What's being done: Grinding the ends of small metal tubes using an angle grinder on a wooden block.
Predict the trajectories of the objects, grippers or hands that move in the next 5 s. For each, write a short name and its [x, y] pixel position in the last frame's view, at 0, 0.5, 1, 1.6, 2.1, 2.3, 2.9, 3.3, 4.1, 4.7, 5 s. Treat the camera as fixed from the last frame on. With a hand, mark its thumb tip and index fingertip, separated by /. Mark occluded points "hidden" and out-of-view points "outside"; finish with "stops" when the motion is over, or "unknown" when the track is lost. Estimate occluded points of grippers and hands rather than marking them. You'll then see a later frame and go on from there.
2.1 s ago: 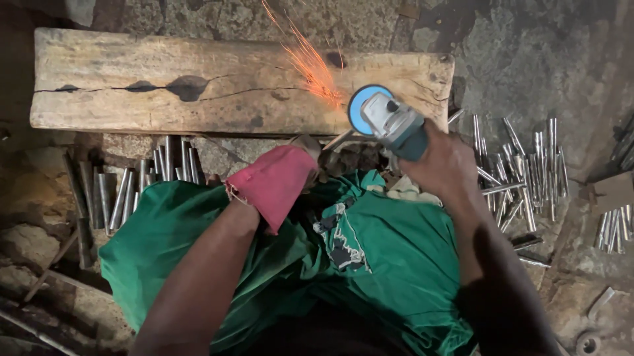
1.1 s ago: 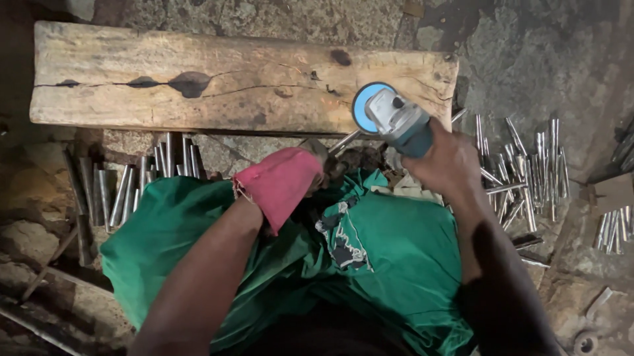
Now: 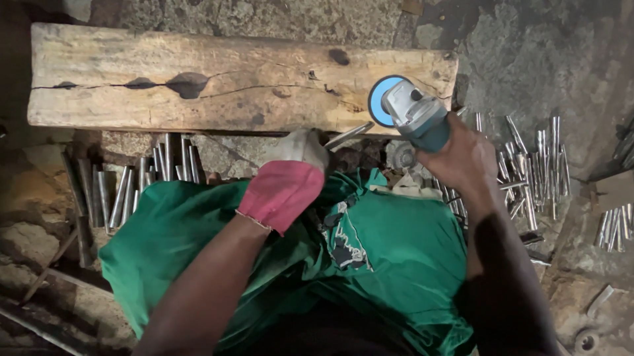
angle grinder with blue disc: [414, 113] [404, 117] [396, 124] [388, 126] [381, 133] [394, 121] [387, 128] [382, 131] [403, 118] [398, 119] [374, 137]
small metal tube: [349, 135] [345, 137] [341, 140] [338, 141] [334, 144] [341, 140] [338, 143] [336, 144] [347, 139] [340, 142] [328, 151]
left hand: [315, 139]/[317, 142] [321, 141]/[322, 144] [316, 151]/[314, 150] [310, 170]/[314, 153] [310, 170]/[311, 160] [308, 170]/[305, 163] [309, 170]/[307, 159] [316, 177]/[317, 174] [282, 207]/[288, 195] [246, 216]/[253, 207] [241, 215]/[247, 206]
right hand: [417, 155]/[445, 119] [411, 160]/[436, 120] [407, 164]/[427, 126] [399, 166]/[425, 122] [392, 172]/[420, 126] [396, 162]/[425, 120] [395, 167]/[419, 126] [393, 170]/[413, 131] [413, 159]/[440, 114] [404, 159]/[426, 120] [387, 174]/[406, 139]

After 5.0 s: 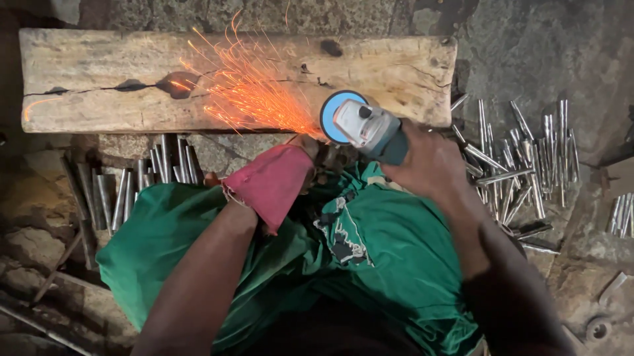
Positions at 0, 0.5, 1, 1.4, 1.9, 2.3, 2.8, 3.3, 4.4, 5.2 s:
angle grinder with blue disc: [371, 129] [379, 128] [403, 100] [381, 123] [395, 110] [400, 109] [410, 109] [406, 109] [373, 128] [377, 121]
small metal tube: [326, 144] [336, 149] [336, 138] [334, 146] [336, 138] [326, 119] [334, 124] [340, 134] [331, 146] [332, 145]
left hand: [241, 213]/[248, 203] [289, 197]/[297, 185] [311, 176]/[314, 165] [315, 182]/[318, 170] [292, 198]/[316, 173] [299, 173]/[296, 170] [303, 167]/[300, 167] [301, 182]/[301, 181] [316, 173]/[319, 166] [306, 171]/[303, 155]
right hand: [385, 166]/[404, 130] [392, 167]/[420, 120] [409, 141]/[439, 98] [397, 163]/[415, 121] [405, 150]/[428, 112] [415, 152]/[433, 117] [416, 151]/[446, 115] [419, 152]/[443, 112] [389, 167]/[410, 129] [391, 159]/[415, 119]

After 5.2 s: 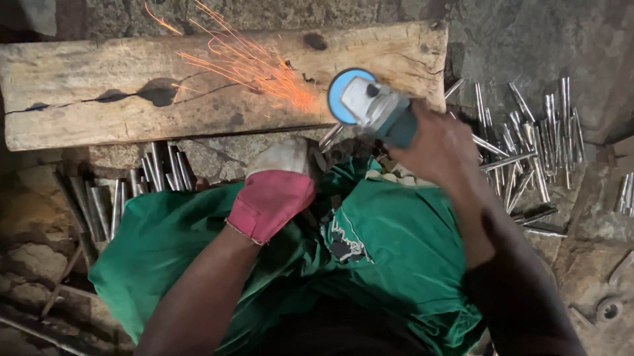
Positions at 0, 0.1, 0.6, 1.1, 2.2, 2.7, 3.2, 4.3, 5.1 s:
angle grinder with blue disc: [376, 108] [389, 100] [381, 105] [375, 112] [357, 118] [411, 93] [404, 92] [380, 96] [418, 86]
small metal tube: [330, 136] [335, 132] [332, 135] [333, 137] [327, 142] [341, 115] [344, 118] [336, 121] [346, 105]
left hand: [304, 165]/[300, 148] [306, 161]/[303, 155] [306, 176]/[311, 160] [307, 169]/[310, 160] [302, 171]/[302, 161] [310, 177]/[306, 171] [305, 186]/[307, 185] [243, 197]/[247, 193] [242, 189]/[246, 184]
right hand: [392, 148]/[416, 104] [402, 148]/[427, 101] [399, 149]/[419, 100] [394, 154]/[415, 112] [377, 157]/[397, 108] [419, 136]/[447, 96] [416, 137]/[444, 87] [396, 138]/[417, 97] [427, 134]/[458, 87]

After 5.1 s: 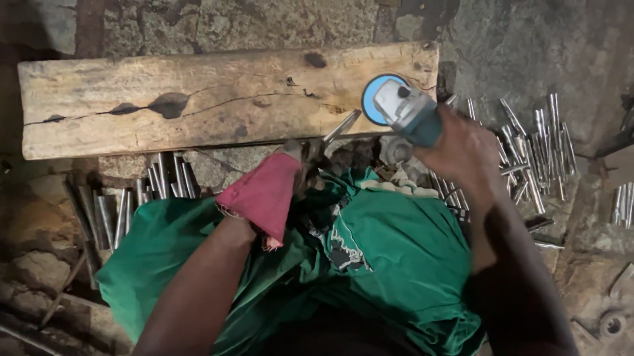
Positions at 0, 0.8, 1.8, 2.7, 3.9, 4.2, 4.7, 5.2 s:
angle grinder with blue disc: [406, 110] [404, 108] [393, 110] [391, 116] [395, 120] [379, 119] [386, 118] [392, 118]
small metal tube: [341, 128] [342, 133] [333, 133] [332, 131] stops
left hand: [241, 207]/[246, 201] [307, 197]/[313, 189] [317, 157]/[311, 153] [306, 153]/[302, 145] [306, 144]/[305, 131] [307, 147]/[305, 123] [312, 143]/[306, 138] [314, 150]/[315, 152]
right hand: [416, 153]/[442, 110] [414, 151]/[440, 110] [402, 149]/[426, 107] [401, 156]/[421, 113] [406, 161]/[419, 121] [392, 159]/[409, 122] [399, 157]/[417, 119] [403, 155]/[420, 117]

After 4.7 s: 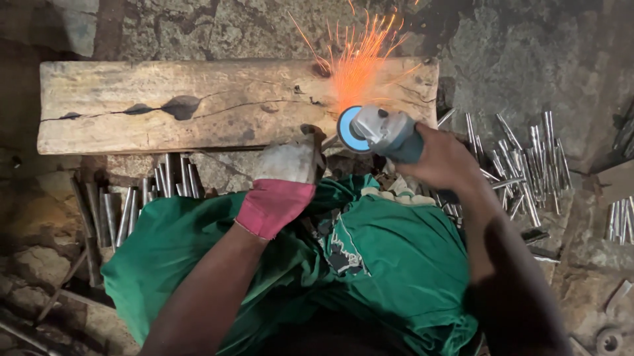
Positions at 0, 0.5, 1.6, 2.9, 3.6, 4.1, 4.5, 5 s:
angle grinder with blue disc: [385, 133] [392, 133] [404, 134] [407, 134] [409, 137] [426, 128] [398, 115] [406, 111]
small metal tube: [330, 142] [333, 141] [335, 141] [338, 136] [346, 130] [341, 136] [344, 138] [346, 135]
left hand: [315, 153]/[310, 148] [317, 160]/[318, 163] [306, 153]/[306, 151] [308, 166]/[311, 160] [289, 205]/[299, 175] [316, 159]/[317, 142] [316, 150]/[308, 146] [319, 145]/[312, 145]
right hand: [398, 170]/[415, 136] [401, 169]/[418, 134] [411, 171]/[423, 134] [414, 171]/[429, 135] [418, 172]/[433, 133] [428, 167]/[439, 135] [400, 154]/[421, 116] [405, 150]/[432, 112]

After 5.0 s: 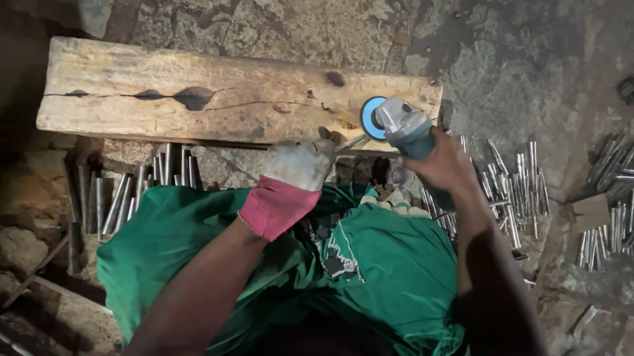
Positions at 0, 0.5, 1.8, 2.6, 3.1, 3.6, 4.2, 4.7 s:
angle grinder with blue disc: [404, 128] [392, 137] [399, 148] [389, 142] [398, 148] [399, 154] [411, 133] [396, 139]
small metal tube: [351, 143] [339, 149] [340, 136] [335, 147] [339, 144] [348, 136] [345, 136] [337, 142]
left hand: [324, 151]/[317, 151] [320, 162]/[317, 156] [324, 146]/[318, 150] [321, 159]/[315, 154] [312, 166]/[309, 161] [306, 188]/[306, 186] [311, 156]/[308, 151] [314, 158]/[314, 160]
right hand: [401, 164]/[426, 131] [395, 175]/[413, 140] [408, 183]/[422, 150] [394, 177]/[414, 145] [405, 183]/[418, 148] [412, 191]/[426, 156] [411, 173]/[427, 139] [397, 175]/[413, 140]

